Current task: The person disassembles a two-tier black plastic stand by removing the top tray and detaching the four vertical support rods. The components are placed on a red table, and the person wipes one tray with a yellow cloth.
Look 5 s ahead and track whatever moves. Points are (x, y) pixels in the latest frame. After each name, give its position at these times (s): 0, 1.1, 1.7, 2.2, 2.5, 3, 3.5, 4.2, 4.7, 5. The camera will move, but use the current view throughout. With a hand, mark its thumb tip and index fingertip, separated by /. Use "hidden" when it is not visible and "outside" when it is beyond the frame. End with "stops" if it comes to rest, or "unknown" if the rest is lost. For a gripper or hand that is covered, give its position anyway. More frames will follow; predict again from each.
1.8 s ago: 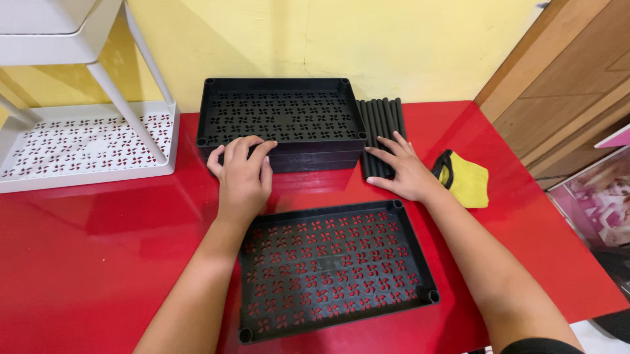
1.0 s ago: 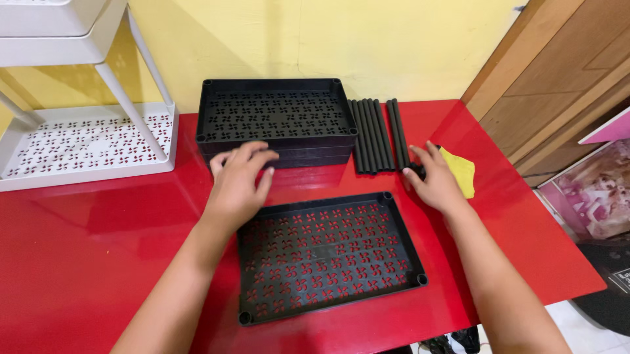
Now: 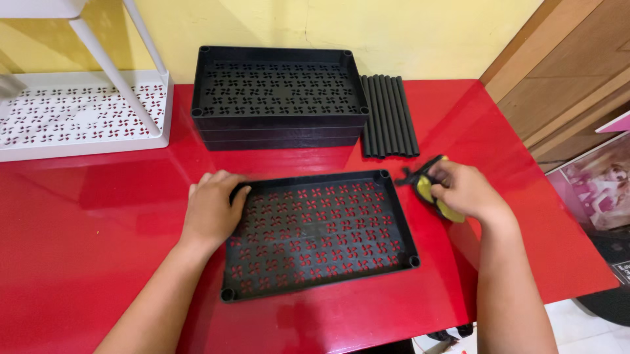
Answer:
black perforated plastic tray: (315, 234) (249, 137) (296, 150) (289, 152) (289, 159) (296, 166) (288, 150) stops
yellow cloth with black trim: (438, 193) (445, 210) (445, 210) (445, 210) (445, 210) (414, 208) (323, 216) (298, 237) (294, 232) (301, 230)
left hand: (247, 189)/(245, 183) (123, 199)/(117, 203) (320, 268)/(355, 248) (299, 260)/(309, 205) (303, 264)/(312, 212) (317, 270)/(334, 239) (304, 227)/(291, 177) (298, 216)/(288, 184) (288, 208)/(274, 175) (292, 213)/(288, 191)
right hand: (434, 189)/(431, 176) (363, 193)/(360, 143) (343, 160)/(360, 119) (334, 149)/(334, 121) (370, 179)/(371, 147) (397, 184)/(397, 172) (365, 210)/(362, 194) (327, 248)/(314, 176) (322, 214)/(314, 193) (329, 213)/(319, 192)

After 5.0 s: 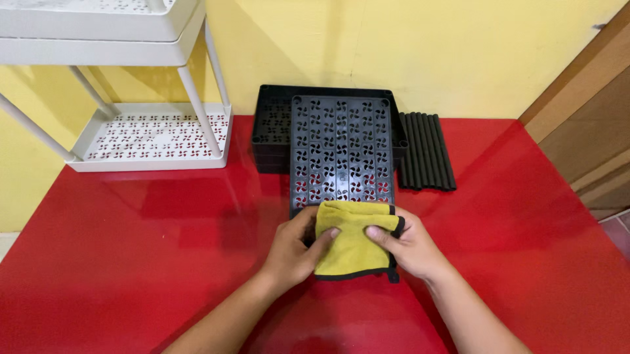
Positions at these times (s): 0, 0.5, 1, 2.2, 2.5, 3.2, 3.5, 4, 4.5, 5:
yellow cloth with black trim: (354, 240) (342, 239) (351, 225) (360, 204) (408, 122) (377, 80) (378, 102) (378, 110) stops
left hand: (336, 231)/(334, 211) (309, 231)/(325, 224) (334, 233)/(326, 205) (355, 174)/(357, 142) (355, 170)/(356, 140) (365, 176)/(356, 139) (365, 176)/(355, 136) (369, 182)/(353, 136) (367, 180)/(347, 132) (369, 180)/(338, 129)
right hand: (369, 236)/(361, 215) (372, 253)/(351, 243) (364, 237)/(363, 228) (370, 235)/(357, 209) (437, 155)/(413, 124) (383, 115)/(380, 89) (385, 138)/(379, 118) (385, 141)/(380, 125) (383, 139)/(378, 123) (380, 135)/(377, 123)

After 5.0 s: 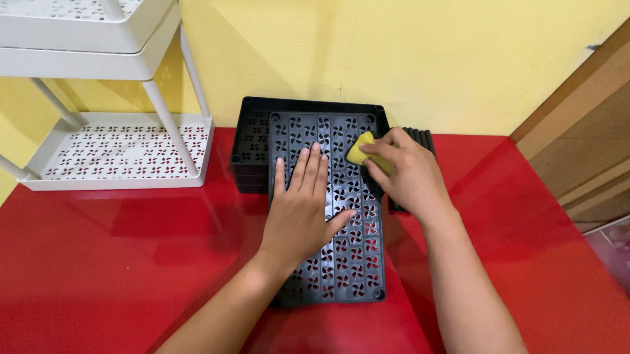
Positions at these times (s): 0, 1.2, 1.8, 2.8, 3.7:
yellow cloth with black trim: (364, 150) (350, 163) (358, 173) (364, 186) (356, 197)
right hand: (366, 163)/(363, 149) (352, 177)/(347, 163) (364, 189)/(356, 174) (367, 202)/(365, 185) (357, 213)/(354, 196)

